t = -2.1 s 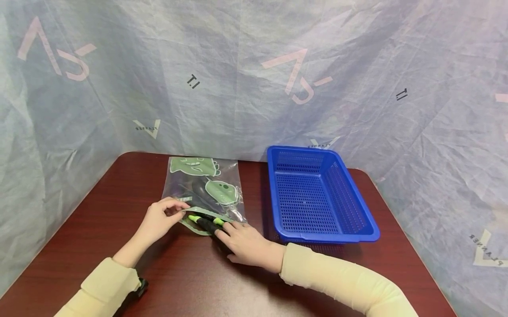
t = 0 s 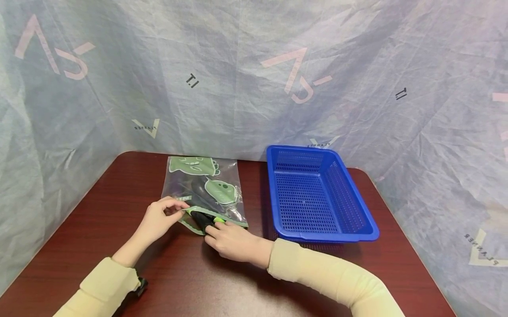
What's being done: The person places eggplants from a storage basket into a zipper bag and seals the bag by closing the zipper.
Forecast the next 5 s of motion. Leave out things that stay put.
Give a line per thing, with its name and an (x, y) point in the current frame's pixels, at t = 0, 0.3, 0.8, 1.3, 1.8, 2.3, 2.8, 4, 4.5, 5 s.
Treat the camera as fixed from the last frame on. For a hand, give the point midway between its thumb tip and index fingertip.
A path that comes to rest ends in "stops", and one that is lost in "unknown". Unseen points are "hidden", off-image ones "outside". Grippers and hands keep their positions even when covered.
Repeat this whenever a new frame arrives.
dark eggplant with green stem: (203, 220) (202, 219) (200, 217) (198, 216) (196, 212) (194, 208) stops
left hand: (185, 210) (185, 210) (184, 210) (186, 210) (187, 209) (187, 210) (186, 211) (172, 229) (156, 228) (154, 225)
right hand: (214, 242) (212, 241) (208, 237) (206, 232) (204, 228) (201, 224) (202, 224) (191, 232) (172, 229) (158, 229)

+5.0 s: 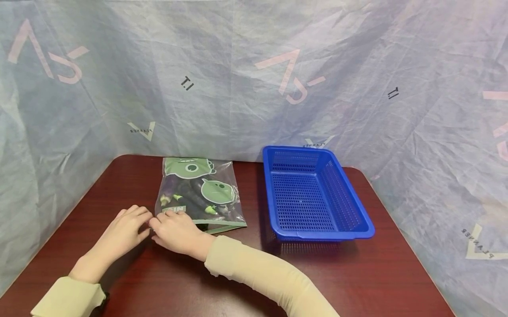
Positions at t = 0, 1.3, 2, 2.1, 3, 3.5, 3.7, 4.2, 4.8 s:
right hand: (154, 231) (159, 229) (166, 226) (165, 226) (175, 225) (181, 225) (184, 224) (193, 225) (201, 226)

